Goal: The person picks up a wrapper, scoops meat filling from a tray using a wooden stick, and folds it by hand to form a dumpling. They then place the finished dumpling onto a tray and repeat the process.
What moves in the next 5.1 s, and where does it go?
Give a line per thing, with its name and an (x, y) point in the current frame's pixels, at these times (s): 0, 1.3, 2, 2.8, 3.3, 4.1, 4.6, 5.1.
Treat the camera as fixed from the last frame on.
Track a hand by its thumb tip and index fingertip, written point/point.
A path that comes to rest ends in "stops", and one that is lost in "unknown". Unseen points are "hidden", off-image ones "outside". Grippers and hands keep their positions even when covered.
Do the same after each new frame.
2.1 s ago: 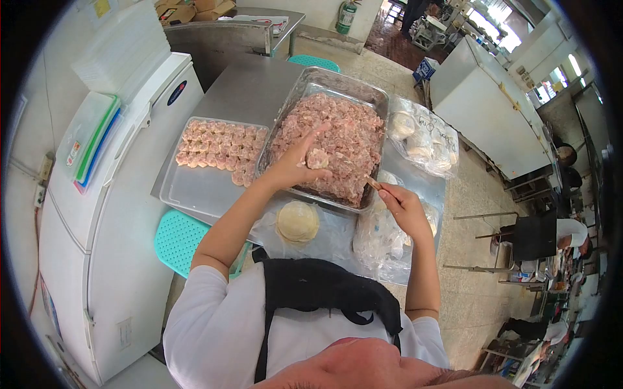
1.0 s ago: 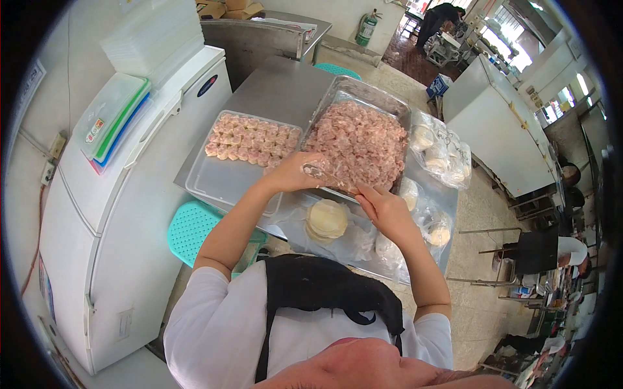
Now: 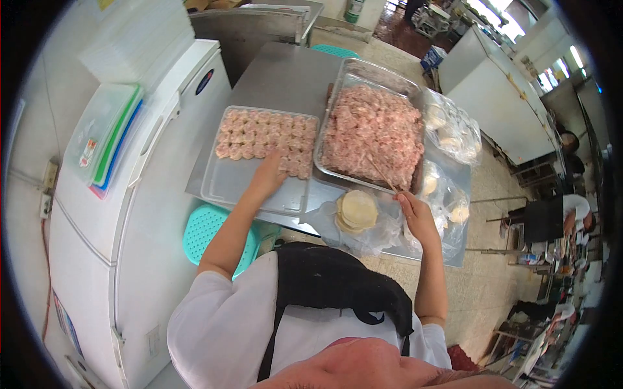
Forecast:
wooden stick: (384, 177) (407, 190) (390, 176) (377, 154) (416, 166) (400, 165) (412, 171) (427, 165)
meat dumpling in round wrapper: hidden (362, 202) (350, 164) (357, 136) (387, 137) (374, 153) (392, 161) (392, 158)
left hand: (284, 171)/(279, 146) (359, 189)/(356, 189) (342, 147)/(346, 144) (329, 108)/(360, 113) (395, 136)/(385, 116) (383, 166)/(375, 153) (401, 174)/(398, 154) (408, 169)/(399, 153)
right hand: (400, 194)/(398, 196) (425, 192)/(429, 195) (385, 185)/(383, 188) (395, 172)/(397, 162) (429, 165)/(419, 166) (412, 171)/(409, 166) (431, 177)/(425, 170) (441, 176)/(438, 168)

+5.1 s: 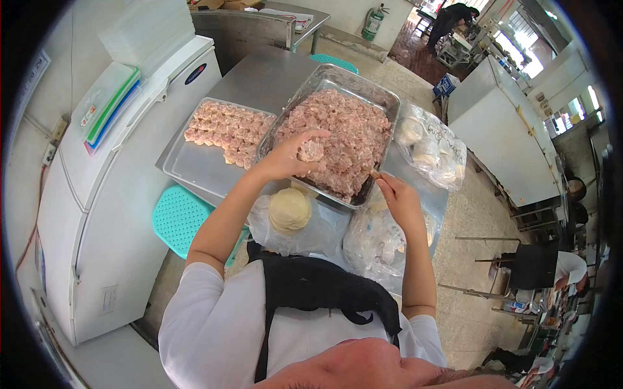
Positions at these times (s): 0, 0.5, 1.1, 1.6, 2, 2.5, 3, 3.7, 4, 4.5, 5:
wooden stick: (364, 168) (307, 157) (305, 161) (325, 180) (351, 190) (374, 173) (349, 194) (314, 182) (324, 182) (329, 189) (328, 184)
meat dumpling in round wrapper: (311, 152) (282, 142) (205, 140) (221, 150) hidden hidden hidden hidden hidden hidden hidden
left hand: (325, 164)/(323, 148) (288, 161)/(293, 142) (207, 148)/(208, 133) (224, 156)/(218, 132) (223, 162)/(223, 135) (312, 204)/(307, 202) (308, 207)/(307, 205) (316, 209)/(316, 207) (314, 208)/(314, 208) (314, 212)/(316, 209) (280, 152)/(284, 150)
right hand: (378, 182)/(379, 175) (327, 168)/(331, 156) (311, 173)/(315, 168) (331, 187)/(335, 185) (356, 203)/(355, 200) (383, 174)/(393, 182) (351, 194)/(359, 199) (318, 184)/(330, 188) (334, 185)/(341, 187) (342, 193)/(349, 196) (350, 186)/(354, 191)

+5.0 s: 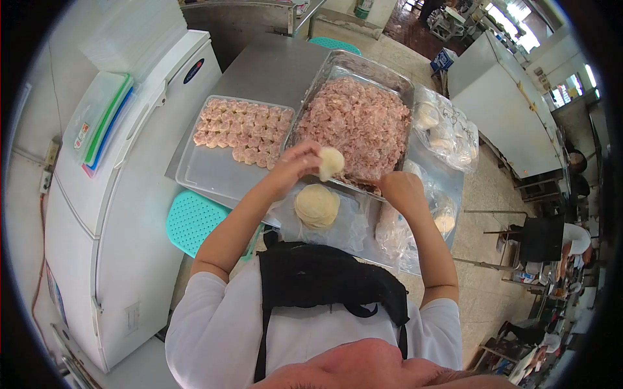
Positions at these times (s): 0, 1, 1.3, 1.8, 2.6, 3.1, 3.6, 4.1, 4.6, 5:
wooden stick: (362, 180) (338, 171) (330, 169) (350, 180) (370, 160) (399, 178) (383, 161) (400, 171) (379, 170) (336, 167)
meat dumpling in round wrapper: (330, 162) (260, 156) (260, 150) (273, 146) (338, 145) (363, 152) (339, 146) (358, 158) (347, 163) (288, 150)
left hand: (318, 156)/(321, 153) (252, 147)/(259, 141) (252, 142)/(258, 136) (265, 132)/(272, 128) (311, 115)/(335, 120) (373, 154)/(370, 109) (349, 160)/(347, 146) (369, 165)/(370, 132) (361, 176)/(354, 153) (303, 164)/(296, 148)
right hand: (384, 182)/(389, 186) (321, 166)/(323, 165) (342, 167)/(348, 172) (355, 176)/(360, 183) (397, 182)/(397, 171) (409, 181)/(399, 178) (401, 173)/(398, 161) (418, 184)/(411, 177) (408, 182)/(408, 171) (361, 184)/(362, 172)

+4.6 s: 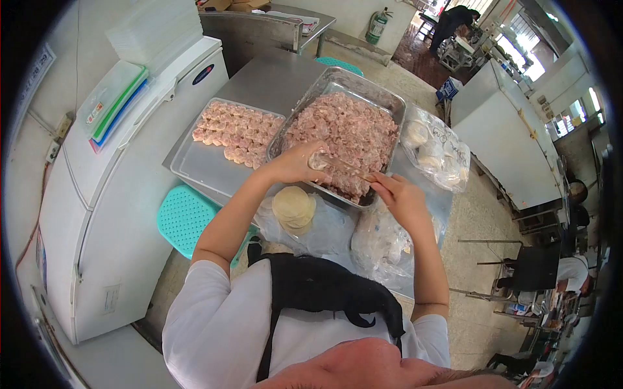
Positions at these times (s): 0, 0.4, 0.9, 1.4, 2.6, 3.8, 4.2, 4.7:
wooden stick: (349, 169) (308, 164) (332, 181) (337, 167) (345, 177) (346, 160) (370, 161) (345, 191)
meat dumpling in round wrapper: (318, 160) (266, 145) (208, 147) (223, 147) hidden hidden hidden hidden
left hand: (329, 173)/(326, 152) (277, 158)/(274, 144) (210, 152)/(207, 132) (225, 154)/(224, 129) (299, 202)/(300, 200) (285, 205)/(297, 197) (284, 208)/(299, 191) (290, 201)/(291, 196)
right hand: (377, 183)/(378, 172) (329, 181)/(332, 171) (332, 190)/(333, 186) (354, 175)/(361, 181) (368, 184)/(376, 186) (356, 164)/(365, 171) (368, 158)/(378, 165) (350, 187)/(360, 192)

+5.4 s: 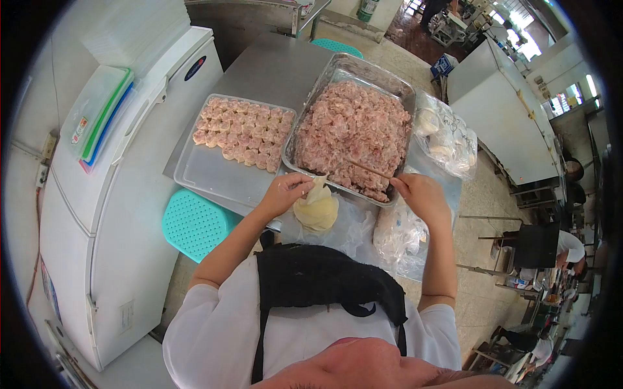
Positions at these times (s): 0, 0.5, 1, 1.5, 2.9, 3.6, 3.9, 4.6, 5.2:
wooden stick: (370, 170) (323, 180) (365, 189) (340, 181) (399, 187) (379, 170) (397, 182) (396, 176) (328, 177)
meat dumpling in round wrapper: (315, 193) (288, 178) (269, 152) (261, 150) (367, 165) (344, 159) (361, 169) (346, 167) (260, 155)
left hand: (311, 186)/(313, 185) (281, 166)/(287, 161) (254, 139)/(260, 132) (251, 138)/(255, 129) (377, 172)/(386, 144) (351, 170)/(346, 143) (372, 180)/(376, 155) (364, 184)/(362, 154) (270, 173)/(271, 147)
right hand: (394, 179)/(402, 185) (326, 204)/(329, 205) (371, 187)/(378, 191) (345, 179)/(354, 186) (416, 196)/(410, 191) (399, 184)/(397, 177) (418, 195)/(412, 185) (414, 192)/(413, 183) (344, 187)/(346, 177)

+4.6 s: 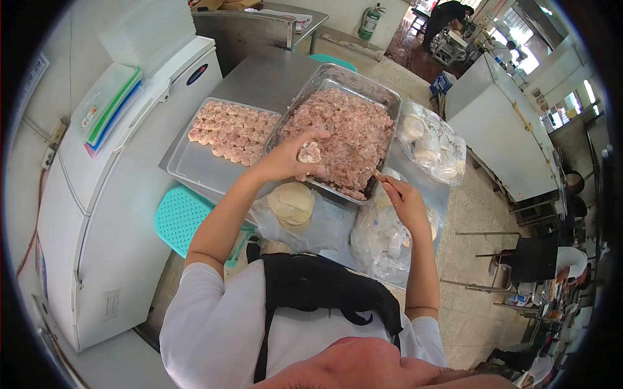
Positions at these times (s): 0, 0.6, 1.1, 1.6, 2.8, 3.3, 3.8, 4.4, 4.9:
wooden stick: (366, 168) (292, 161) (321, 177) (359, 174) (341, 187) (327, 180) (320, 144) (310, 142) (337, 161)
meat dumpling in round wrapper: (310, 153) (236, 142) (197, 149) (207, 146) hidden hidden hidden hidden hidden
meat dumpling in round wrapper: hidden hidden hidden hidden (283, 173) (267, 143) (307, 129) (297, 128) (318, 147)
left hand: (326, 167)/(327, 142) (243, 158)/(247, 137) (200, 151)/(194, 131) (210, 154)/(211, 134) (281, 165)/(284, 162) (258, 131)/(265, 125) (281, 105)/(310, 110) (278, 98)/(303, 109) (326, 162)/(337, 145)
right hand: (385, 184)/(384, 176) (305, 168)/(309, 161) (324, 189)/(325, 185) (366, 173)/(374, 180) (359, 182)/(367, 184) (336, 184)/(342, 187) (330, 161)/(331, 152) (336, 163)/(338, 149) (360, 181)/(358, 174)

